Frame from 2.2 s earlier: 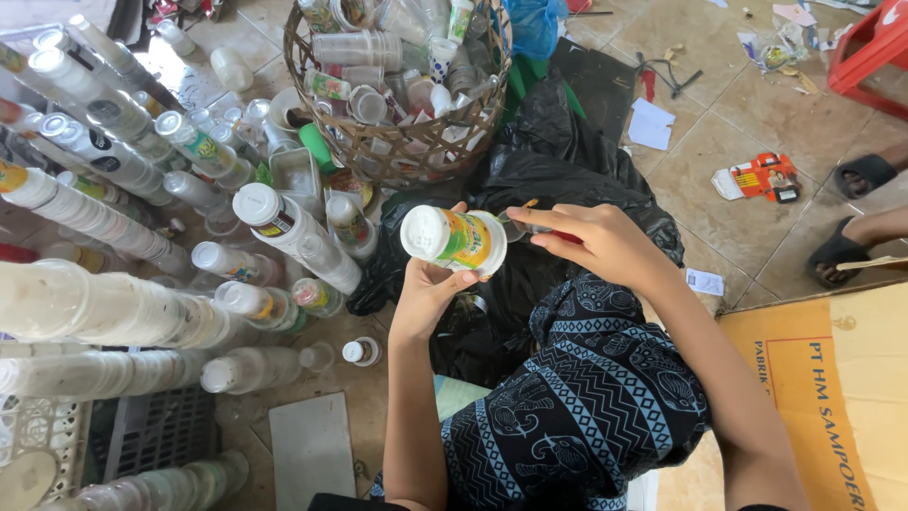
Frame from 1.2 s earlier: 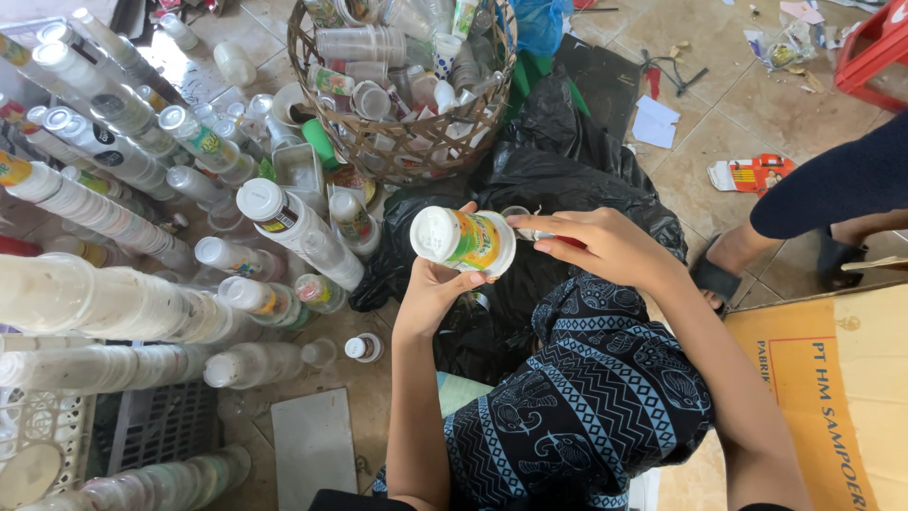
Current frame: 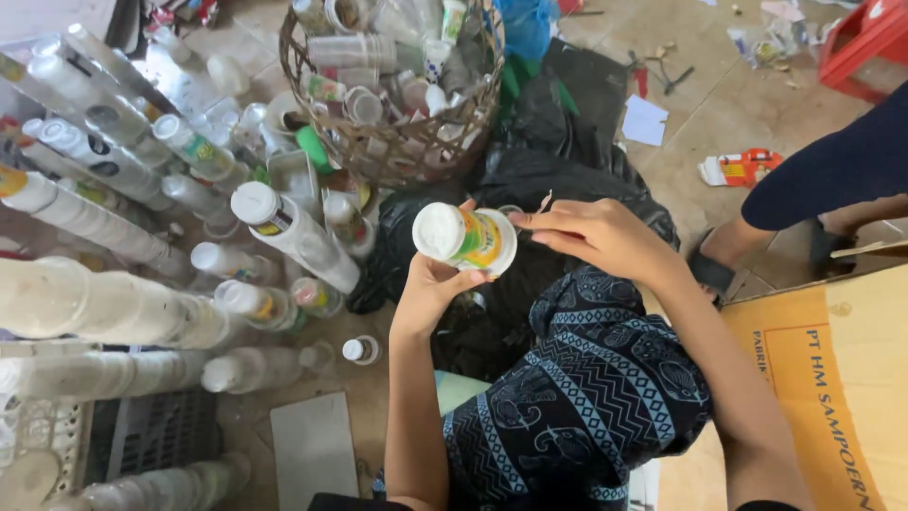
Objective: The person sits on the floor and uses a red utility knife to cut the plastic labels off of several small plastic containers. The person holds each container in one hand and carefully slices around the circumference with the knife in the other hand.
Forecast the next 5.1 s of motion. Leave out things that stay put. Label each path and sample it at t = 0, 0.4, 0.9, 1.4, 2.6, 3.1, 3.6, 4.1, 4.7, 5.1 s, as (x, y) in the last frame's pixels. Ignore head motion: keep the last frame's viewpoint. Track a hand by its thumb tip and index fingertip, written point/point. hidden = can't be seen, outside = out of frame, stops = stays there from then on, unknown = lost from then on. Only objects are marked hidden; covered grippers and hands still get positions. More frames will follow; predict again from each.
white plastic cup with orange and green label: (465, 238) (467, 239) (462, 203) (472, 189) (498, 212) (497, 215) (515, 224) (492, 211) (473, 224) (444, 214)
red utility knife: (559, 233) (562, 228) (564, 229) (548, 233) (548, 264) (552, 263) (572, 268) (582, 266) (574, 241) (551, 237)
left hand: (491, 279)/(468, 207) (489, 282)/(472, 214) (471, 246)/(468, 215) (466, 237)/(478, 206) (466, 225)/(476, 222) (465, 231)/(485, 218) (497, 239)/(501, 226) (503, 240)/(465, 215) (511, 249)/(416, 234) (481, 233)/(409, 220)
right hand: (539, 236)/(511, 222) (538, 225)/(513, 215) (543, 225)/(515, 215) (530, 239)/(503, 225) (529, 273)/(506, 267) (530, 269)/(510, 262) (551, 272)/(533, 265) (562, 264)/(536, 256) (556, 248)/(534, 233) (518, 273)/(528, 191)

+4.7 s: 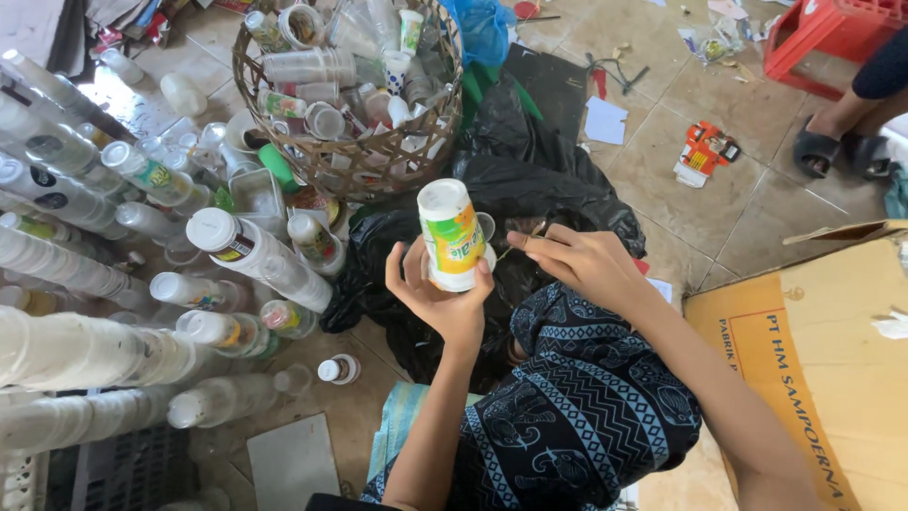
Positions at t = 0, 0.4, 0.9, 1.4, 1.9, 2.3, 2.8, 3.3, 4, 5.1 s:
white plastic cup with orange and green label: (453, 236) (423, 228) (442, 246) (444, 257) (445, 270) (454, 242) (470, 242) (464, 259) (450, 258) (400, 255)
red utility knife: (553, 247) (530, 245) (534, 250) (540, 269) (540, 253) (538, 266) (542, 256) (556, 268) (539, 256) (552, 254)
left hand: (492, 258)/(396, 249) (461, 244)/(388, 235) (494, 262)/(415, 250) (501, 274)/(423, 259) (499, 287)/(430, 255) (489, 263)/(441, 239) (516, 272)/(454, 242) (510, 306)/(448, 244) (495, 293)/(432, 238) (442, 293)/(396, 241)
right hand: (536, 255)/(514, 241) (500, 282)/(506, 200) (497, 261)/(494, 246) (503, 260)/(510, 268) (513, 243)/(511, 240) (501, 281)/(511, 258) (515, 259)/(526, 268) (525, 259)/(520, 259) (511, 253)/(511, 253) (511, 253)/(511, 205)

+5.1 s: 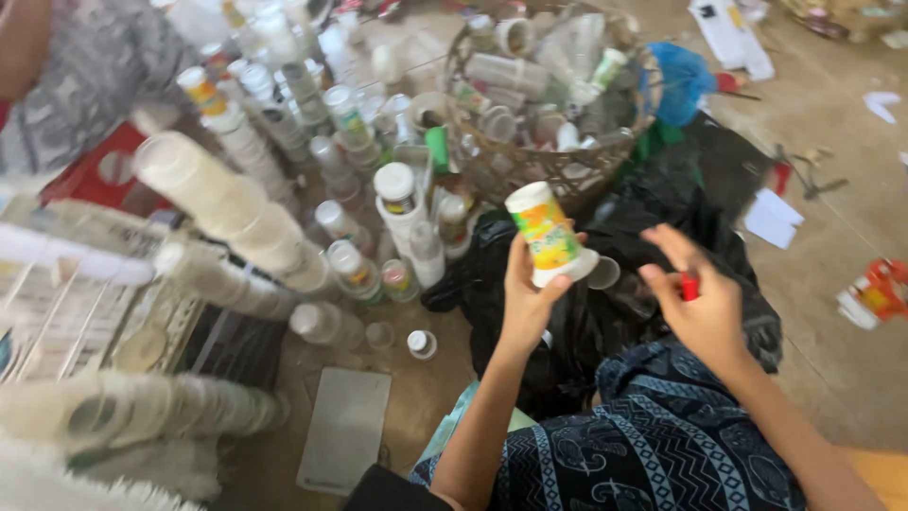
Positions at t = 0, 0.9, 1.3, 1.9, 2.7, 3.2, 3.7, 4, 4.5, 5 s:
white plastic cup with orange and green label: (546, 234) (602, 273) (591, 271) (602, 284) (580, 268) (584, 263) (609, 283) (584, 268) (596, 277) (569, 260)
red utility knife: (688, 285) (684, 340) (688, 330) (699, 344) (677, 329) (681, 315) (691, 296) (680, 317) (687, 296) (679, 303)
left hand: (573, 280)/(545, 223) (653, 342)/(594, 241) (653, 336)/(583, 249) (662, 340)/(582, 243) (637, 325)/(575, 255) (634, 316)/(575, 243) (661, 339)/(599, 253) (643, 320)/(576, 246) (649, 334)/(585, 250) (628, 302)/(549, 240)
right hand: (646, 271)/(664, 228) (658, 331)/(674, 334) (659, 318)/(678, 326) (674, 332)/(692, 346) (647, 317)/(671, 328) (651, 302)/(681, 319) (684, 287)/(688, 317) (656, 307)/(680, 326) (665, 281)/(680, 310) (659, 299)/(670, 314)

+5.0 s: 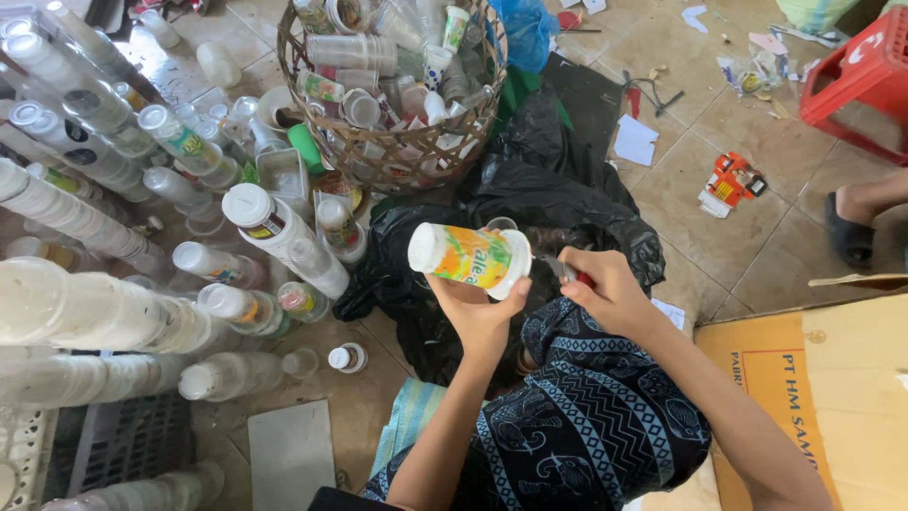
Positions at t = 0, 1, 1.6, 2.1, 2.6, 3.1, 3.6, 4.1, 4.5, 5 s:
white plastic cup with orange and green label: (468, 257) (461, 271) (463, 270) (476, 272) (490, 274) (453, 234) (462, 258) (447, 300) (469, 291) (494, 315)
red utility knife: (579, 277) (559, 279) (569, 283) (579, 286) (597, 291) (583, 251) (607, 265) (570, 317) (576, 320) (599, 304)
left hand: (535, 285)/(444, 241) (532, 296)/(435, 251) (534, 294)/(435, 249) (545, 301)/(442, 253) (550, 308)/(463, 237) (485, 282)/(438, 216) (504, 275)/(475, 239) (499, 285)/(446, 264) (523, 286)/(483, 263) (546, 304)/(494, 276)
right hand: (558, 280)/(575, 287) (552, 282)/(530, 246) (552, 283)/(529, 253) (561, 290)/(540, 267) (571, 284)/(561, 274) (577, 246)/(570, 213) (559, 267)/(575, 259) (539, 321)/(552, 316) (541, 319)/(567, 318) (569, 300)/(588, 309)

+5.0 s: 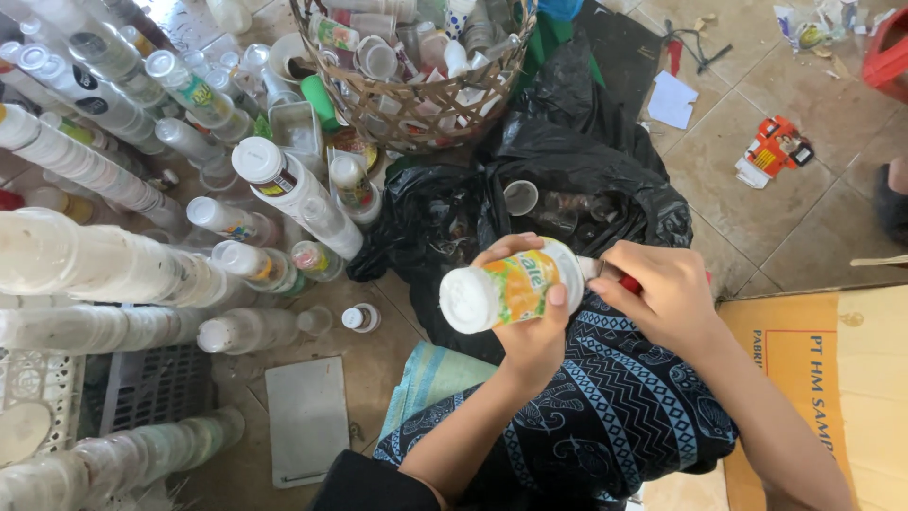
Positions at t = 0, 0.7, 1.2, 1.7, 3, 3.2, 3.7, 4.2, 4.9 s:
white plastic cup with orange and green label: (511, 288) (503, 275) (501, 270) (511, 293) (491, 265) (492, 260) (472, 268) (469, 281) (488, 289)
red utility knife: (624, 281) (617, 293) (606, 286) (609, 281) (593, 293) (595, 291) (584, 294) (581, 294) (588, 282)
left hand: (567, 279)/(513, 247) (560, 273)/(510, 244) (553, 267)/(505, 239) (564, 305)/(518, 254) (531, 275)/(488, 230) (521, 265)/(485, 220) (488, 267)/(467, 231) (496, 259)/(450, 248) (519, 270)/(479, 252)
right hand: (591, 276)/(611, 286) (584, 294)/(610, 302) (579, 283)/(597, 293) (590, 277)/(601, 297) (556, 293)/(578, 291) (556, 292)/(580, 290) (547, 292)/(573, 293) (542, 293)/(576, 298) (554, 279)/(586, 298)

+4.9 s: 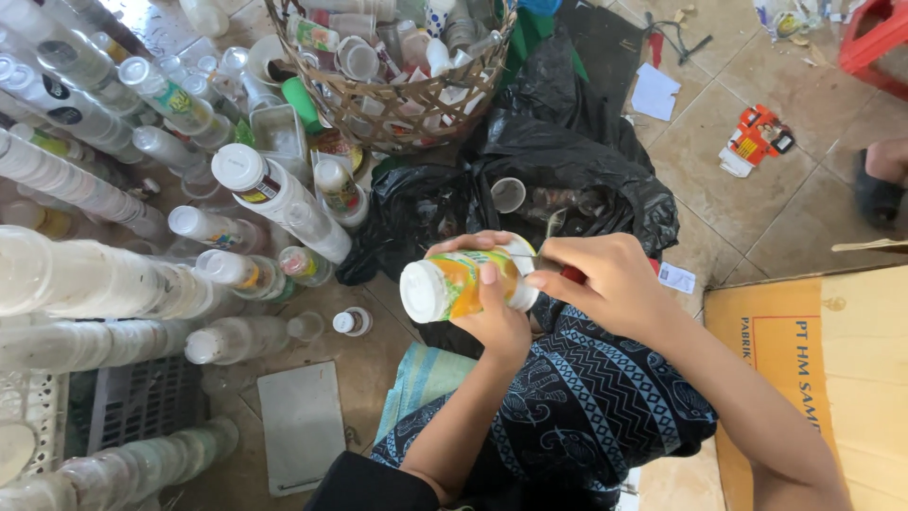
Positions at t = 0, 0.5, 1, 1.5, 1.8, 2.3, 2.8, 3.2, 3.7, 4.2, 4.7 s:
white plastic cup with orange and green label: (467, 282) (465, 283) (465, 284) (456, 285) (460, 285) (452, 290) (470, 267) (465, 270) (445, 206) (417, 210) (434, 239)
red utility knife: (567, 271) (571, 278) (566, 272) (573, 280) (570, 277) (568, 278) (580, 275) (592, 236) (571, 141) (530, 218) (542, 243)
left hand: (497, 262)/(457, 245) (494, 278)/(460, 253) (496, 286)/(468, 251) (485, 290)/(463, 254) (496, 293)/(468, 254) (492, 303)/(458, 256) (519, 266)/(434, 225) (501, 265)/(428, 215) (462, 196)/(408, 157) (458, 194)/(352, 181) (470, 211)/(396, 202)
right hand: (534, 269)/(567, 287) (541, 277)/(564, 293) (546, 270)/(549, 287) (553, 280)/(537, 281) (539, 278)/(560, 288) (536, 284)/(558, 292) (547, 261)/(543, 266) (560, 218)/(556, 234) (529, 153)/(530, 123) (498, 234)/(520, 227) (507, 258)/(545, 251)

